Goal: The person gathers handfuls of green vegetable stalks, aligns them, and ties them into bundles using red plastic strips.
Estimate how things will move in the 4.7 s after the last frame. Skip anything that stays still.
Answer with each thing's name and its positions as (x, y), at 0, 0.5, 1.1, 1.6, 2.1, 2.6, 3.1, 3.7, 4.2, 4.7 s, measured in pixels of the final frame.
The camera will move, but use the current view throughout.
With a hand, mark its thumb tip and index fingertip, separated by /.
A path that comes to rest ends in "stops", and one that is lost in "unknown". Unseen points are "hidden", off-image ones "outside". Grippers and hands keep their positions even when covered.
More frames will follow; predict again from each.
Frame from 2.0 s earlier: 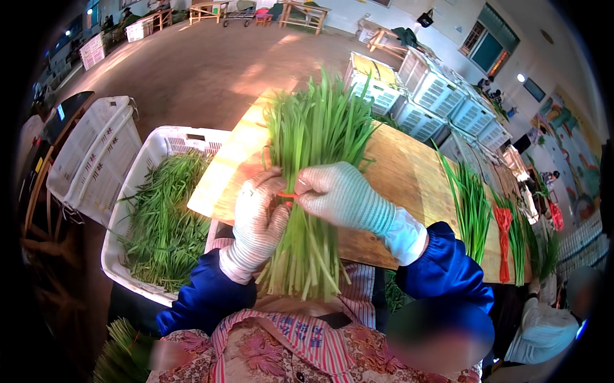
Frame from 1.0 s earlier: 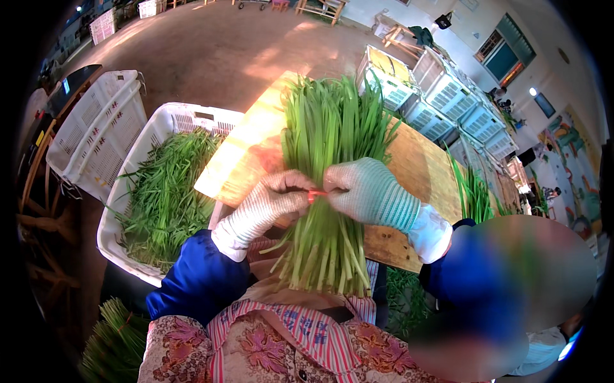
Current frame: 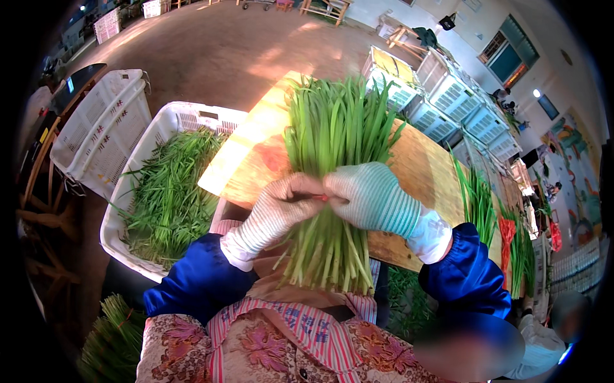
large bundle of green stalks: (333, 161) (334, 151) (336, 131) (367, 175) (380, 180) (391, 165) (460, 61) (446, 99) (450, 104) (448, 105)
red plastic strip: (320, 197) (348, 198) (359, 206) (366, 211) (373, 214) (405, 194) (422, 135) (394, 168) stops
left hand: (318, 207)/(324, 195) (330, 198)/(326, 196) (368, 188)/(363, 184) (346, 157)/(329, 172) (397, 238)/(390, 215) (400, 194)/(401, 177) (440, 122)/(445, 89) (365, 159)/(361, 154) (377, 174)/(370, 168) (379, 178)/(371, 176)
right hand: (332, 198)/(335, 194) (356, 209)/(363, 187) (361, 196)/(365, 187) (398, 218)/(398, 217) (398, 224)/(398, 222) (414, 201)/(415, 196) (454, 123)/(458, 114) (436, 153)/(431, 143) (436, 160)/(428, 153) (434, 160)/(428, 156)

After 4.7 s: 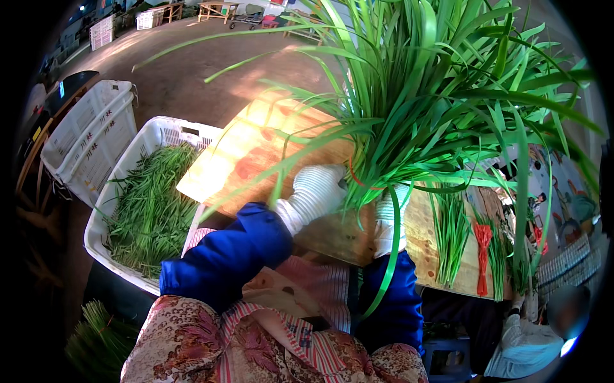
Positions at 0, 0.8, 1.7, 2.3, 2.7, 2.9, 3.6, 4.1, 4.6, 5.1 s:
large bundle of green stalks: (408, 115) (404, 117) (321, 160) (320, 192) (298, 154) (297, 153) (289, 159) (292, 162) (305, 166) (325, 163)
red plastic strip: (356, 179) (358, 181) hidden hidden hidden hidden hidden hidden hidden (348, 207)
left hand: (343, 186)/(336, 184) (365, 178)/(351, 141) (374, 221)/(378, 221) (362, 182)/(371, 170) (336, 208)/(367, 173) (336, 205)/(352, 171) (356, 188)/(362, 176) (363, 193)/(362, 182) (352, 189)/(364, 178) (358, 189)/(368, 181)
right hand: (398, 168)/(392, 165) (395, 163)/(387, 154) (376, 170)/(373, 165) (347, 222)/(348, 213) (350, 212)/(351, 206) (362, 188)/(360, 187) (367, 192)/(365, 187) (376, 184)/(372, 187) (369, 196)/(371, 189) (463, 203)/(447, 187)

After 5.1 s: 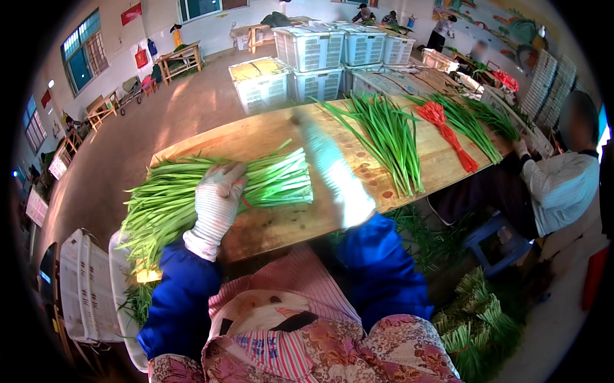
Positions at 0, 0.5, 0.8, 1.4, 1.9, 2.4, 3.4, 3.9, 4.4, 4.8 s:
large bundle of green stalks: (197, 187) (217, 188) (215, 197) (211, 190) (218, 170) (223, 168) (227, 170) (228, 167) (228, 171) (228, 174)
red plastic strip: (246, 202) (233, 188) (234, 198) (227, 188) (225, 167) (240, 165) (248, 166) (244, 164) (247, 165) (248, 169)
left hand: (242, 182)/(245, 167) (232, 224)/(239, 203) (237, 238)/(240, 220) (226, 224)/(230, 205) (229, 140)/(222, 145) (244, 135)/(235, 141) (249, 136)/(243, 139) (248, 134)/(242, 137) stops
right hand: (341, 111)/(322, 108) (376, 135)/(349, 127) (351, 141)/(335, 132) (297, 144)/(287, 144) (364, 129)/(349, 124) (295, 163)/(290, 156) (286, 165)/(287, 164) (316, 128)/(307, 129) (282, 184)/(280, 180) (307, 164)/(305, 158)

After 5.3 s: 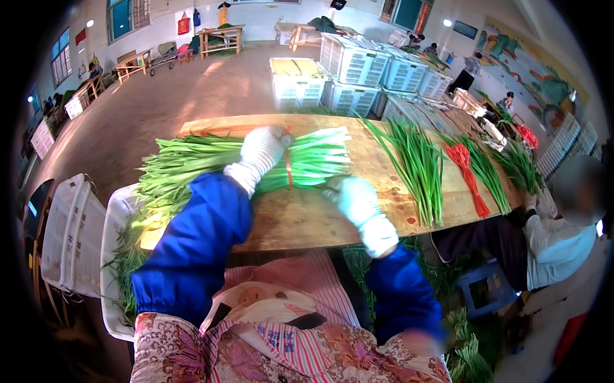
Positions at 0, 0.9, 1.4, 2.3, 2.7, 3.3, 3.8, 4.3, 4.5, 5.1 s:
large bundle of green stalks: (230, 158) (221, 157) (225, 169) (225, 187) (225, 186) (222, 199) (199, 193) hidden hidden hidden
red plastic strip: (289, 165) (294, 175) (298, 181) (301, 190) hidden hidden hidden hidden hidden hidden
left hand: (292, 139)/(284, 141) (279, 191)/(270, 145) (284, 201)/(296, 149) (290, 203)/(287, 166) (296, 211)/(292, 164) (291, 198)/(297, 167) (278, 166)/(269, 139) unknown
right hand: (330, 185)/(330, 181) (281, 140)/(279, 140) (295, 200)/(293, 200) (316, 207)/(324, 201) (305, 210)/(305, 213) (314, 218)/(311, 218) (288, 190)/(283, 187) (195, 168)/(189, 141) (194, 180)/(183, 162) (273, 203)/(265, 194)

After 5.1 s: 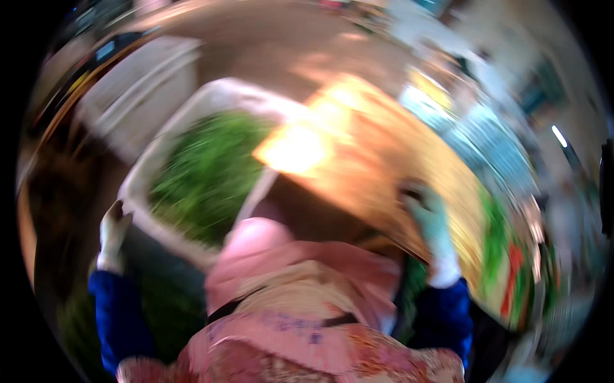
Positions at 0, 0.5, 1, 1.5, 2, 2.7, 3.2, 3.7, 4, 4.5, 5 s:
small bunch of green stalks: (493, 239) (493, 239) (478, 215) (463, 212) (463, 212) (463, 212) (456, 198) (447, 249) (492, 243) (496, 174) (403, 135)
bunch of red plastic strips: (512, 273) (512, 273) (512, 273) (506, 234) (502, 231) (502, 262) stops
left hand: (121, 221)/(112, 206) (351, 177)/(360, 171) (471, 245)/(483, 235) (469, 234)/(466, 233) (488, 206)/(484, 209) (334, 118)/(333, 119) (323, 96)/(318, 99) (443, 291)/(440, 288) (475, 280)/(480, 273) (471, 207)/(474, 193) (429, 127)/(420, 129)
right hand: (400, 197)/(396, 185) (497, 256)/(502, 258) (456, 244)/(467, 232) (491, 263)/(499, 257) (489, 265)/(499, 255) (495, 279)/(505, 275) (441, 232)/(467, 217) (426, 298)/(454, 281) (441, 286)/(485, 273) (486, 191)/(492, 178) (426, 112)/(420, 111)

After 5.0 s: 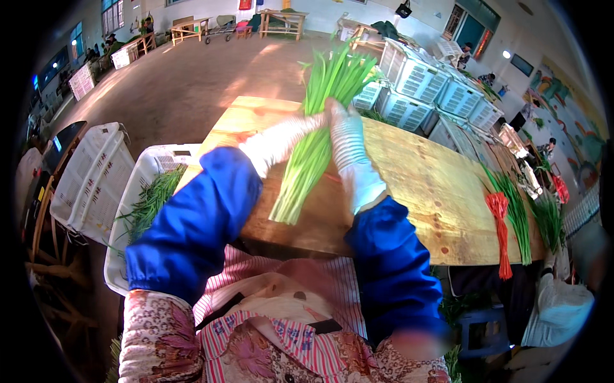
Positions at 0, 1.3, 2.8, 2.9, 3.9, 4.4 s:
small bunch of green stalks: (317, 134) (265, 157) stops
handful of untrimmed green stalks: hidden hidden (190, 260) (189, 261) (168, 250) (171, 249)
left hand: (330, 115)/(333, 119) (209, 137)/(210, 125) (187, 283)/(169, 267) (186, 282)/(168, 266) (155, 252)/(165, 254) (160, 265)/(174, 266)
right hand: (331, 99)/(332, 100) (315, 152)/(308, 155) (191, 260)/(195, 262) (189, 262)/(193, 263) (171, 263)/(176, 271) (176, 266)/(176, 270)

